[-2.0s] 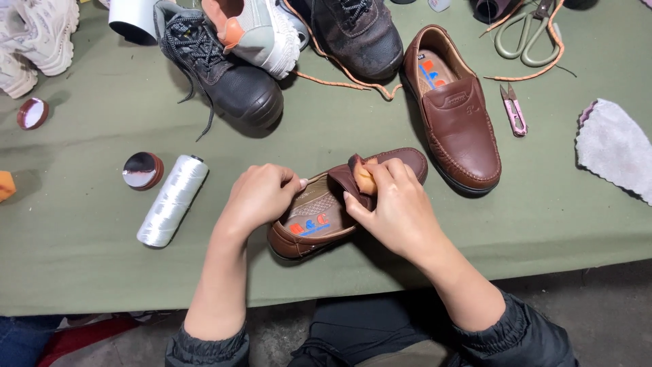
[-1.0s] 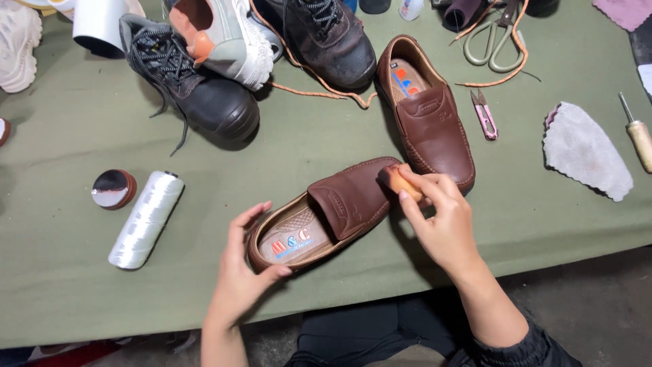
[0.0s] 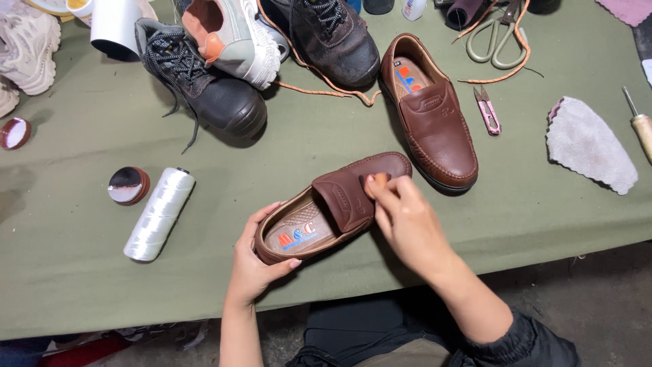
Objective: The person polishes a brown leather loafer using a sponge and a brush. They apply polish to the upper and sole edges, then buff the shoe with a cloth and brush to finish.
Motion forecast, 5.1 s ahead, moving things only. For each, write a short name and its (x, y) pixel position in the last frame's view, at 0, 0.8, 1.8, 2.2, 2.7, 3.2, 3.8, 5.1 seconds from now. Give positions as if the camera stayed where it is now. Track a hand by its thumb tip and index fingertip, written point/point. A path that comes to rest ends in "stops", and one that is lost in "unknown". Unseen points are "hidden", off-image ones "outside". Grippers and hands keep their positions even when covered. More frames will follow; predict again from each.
orange polish-stained sponge: (377, 183) (368, 197) (402, 164) (381, 184) (393, 177) (387, 170) (353, 176) (347, 194)
right hand: (381, 206)/(367, 178) (371, 219)/(357, 200) (399, 183)/(391, 163) (383, 203)/(370, 189) (397, 200)/(384, 175) (387, 191)/(377, 175) (358, 191)/(342, 180) (352, 219)/(329, 204)

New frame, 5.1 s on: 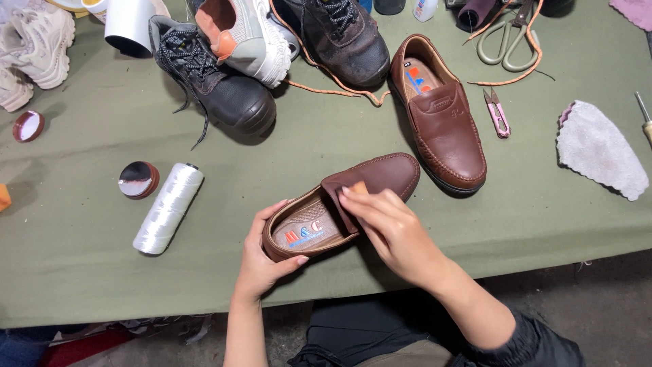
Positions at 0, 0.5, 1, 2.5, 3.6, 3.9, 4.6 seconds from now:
orange polish-stained sponge: (356, 192) (357, 172) (362, 208) (352, 212) (364, 215) (328, 177) (344, 162)
right hand: (360, 217)/(337, 202) (372, 186)/(359, 167) (368, 231)/(350, 216) (357, 237)/(340, 221) (376, 242)/(352, 228) (342, 193)/(323, 176) (367, 172)/(340, 158)

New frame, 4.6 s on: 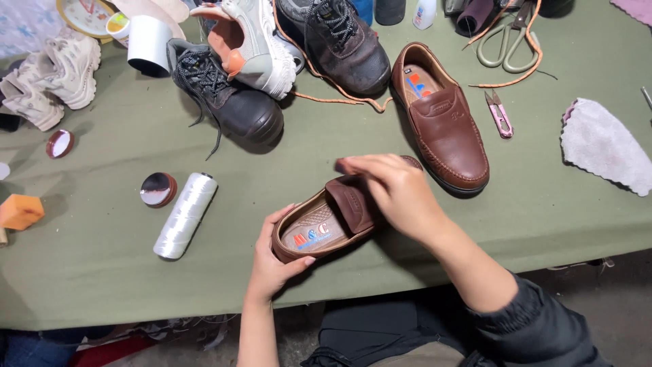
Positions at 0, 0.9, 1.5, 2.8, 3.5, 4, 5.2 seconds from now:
brown leather loafer: (346, 210) (345, 210) (352, 182) (351, 184) (353, 181) (353, 178) (357, 176)
orange polish-stained sponge: (347, 166) (413, 202) (415, 160) (352, 208) (356, 210) (373, 217) (380, 224)
left hand: (317, 259)/(290, 206) (320, 267)/(289, 205) (308, 204)/(303, 194) (298, 219)/(299, 208) (319, 220)/(280, 194) (344, 233)/(333, 229) (342, 230)/(321, 229)
right hand: (370, 175)/(344, 163) (437, 211)/(410, 206) (428, 181)/(422, 162) (350, 216)/(351, 207) (353, 214)/(358, 206) (371, 213)/(375, 211) (381, 217)/(382, 214)

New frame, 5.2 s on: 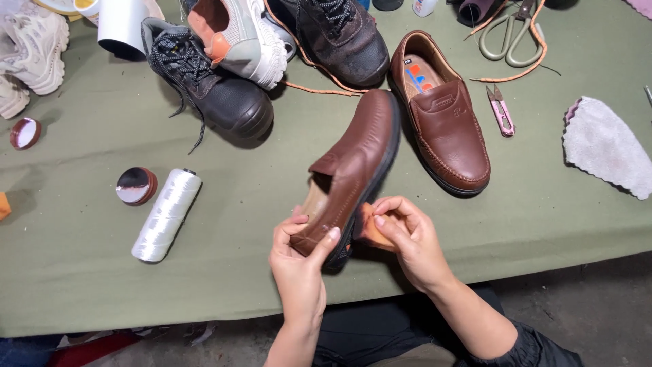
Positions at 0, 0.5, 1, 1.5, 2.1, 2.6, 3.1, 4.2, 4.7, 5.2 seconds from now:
brown leather loafer: (351, 175) (359, 179) (357, 180) (370, 179) stops
orange polish-stained sponge: (375, 226) (382, 228) (391, 215) (390, 206) (391, 217) (380, 214) (382, 178) (375, 172) (386, 165) (389, 170)
left hand: (335, 232)/(312, 232) (328, 219)/(327, 226) (342, 217)/(347, 225) (357, 230)/(355, 252) (355, 234)/(362, 250) (356, 234)/(360, 252) (355, 235)/(363, 247) (356, 235)/(367, 242) stops
right hand: (376, 219)/(377, 216) (382, 214)/(380, 211) (397, 200)/(393, 198) (380, 219)/(384, 194) (376, 225)/(379, 209) (382, 218)/(387, 212) (386, 182)/(391, 180) (379, 172)/(381, 168) (384, 181)/(361, 163) (390, 187)/(394, 165)

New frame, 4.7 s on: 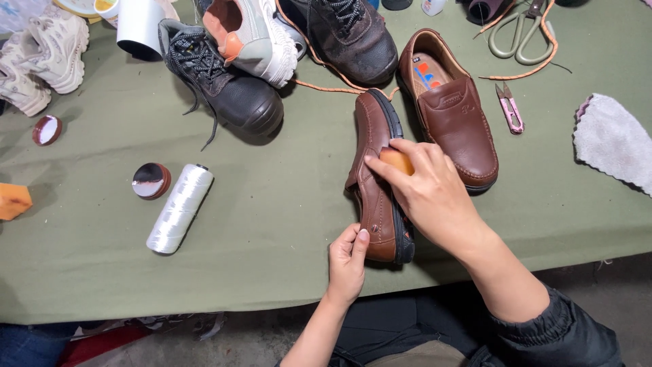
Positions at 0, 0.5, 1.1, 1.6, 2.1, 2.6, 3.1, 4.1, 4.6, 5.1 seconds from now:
brown leather loafer: (378, 175) (377, 175) (374, 166) (370, 158) (371, 158) (369, 157) (372, 160) (372, 159) (372, 151) (342, 146)
orange polish-stained sponge: (394, 161) (397, 166) (391, 154) (378, 198) (362, 229) (376, 225) (386, 218) (404, 232) (481, 218) (460, 159)
left hand: (364, 231)/(374, 241) (364, 230)/(375, 238) (351, 214)/(367, 215) (319, 211)/(367, 211) (309, 215)/(359, 205) (308, 215)/(358, 205) (318, 213)/(358, 209) (345, 212)/(361, 227) (370, 202)/(357, 196) (309, 192)/(302, 197)
right hand: (392, 176)/(369, 159) (397, 182)/(402, 161) (405, 170)/(389, 149) (394, 217)/(382, 203) (358, 246)/(357, 230) (380, 239)/(375, 231) (387, 228)/(384, 216) (407, 249)/(393, 232) (493, 225)/(479, 213) (471, 147)/(458, 151)

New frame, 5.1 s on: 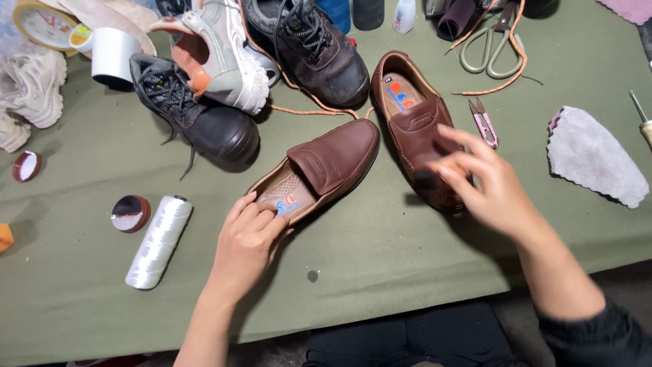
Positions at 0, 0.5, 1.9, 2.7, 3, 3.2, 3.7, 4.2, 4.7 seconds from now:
brown leather loafer: (315, 173) (322, 167) (166, 244) (135, 301) (205, 245) (220, 233) (227, 241) stops
brown leather loafer: (419, 128) (419, 128) (419, 128) (419, 128) (419, 128) (419, 128) (419, 128) (413, 124) (277, 168)
orange polish-stained sponge: (433, 181) (420, 136) (585, 109) stops
grey and purple cloth: (595, 156) (595, 156) (607, 151) (261, 233) (335, 216) (550, 286) outside (578, 305) (360, 175)
left hand: (287, 220)/(280, 226) (279, 204)/(285, 212) (149, 294)/(142, 299) (134, 356)/(128, 359) (200, 292)/(196, 295) (215, 279)/(212, 284) (356, 202)/(344, 184) (418, 126)/(403, 110) (285, 170)/(259, 157)
right hand: (443, 169)/(432, 171) (419, 122)/(424, 124) (630, 156)/(625, 168) (247, 252)/(241, 219) (341, 233)/(331, 209) (542, 315)/(530, 280) (640, 364)/(640, 343) (625, 320)/(617, 288) (344, 193)/(344, 171)

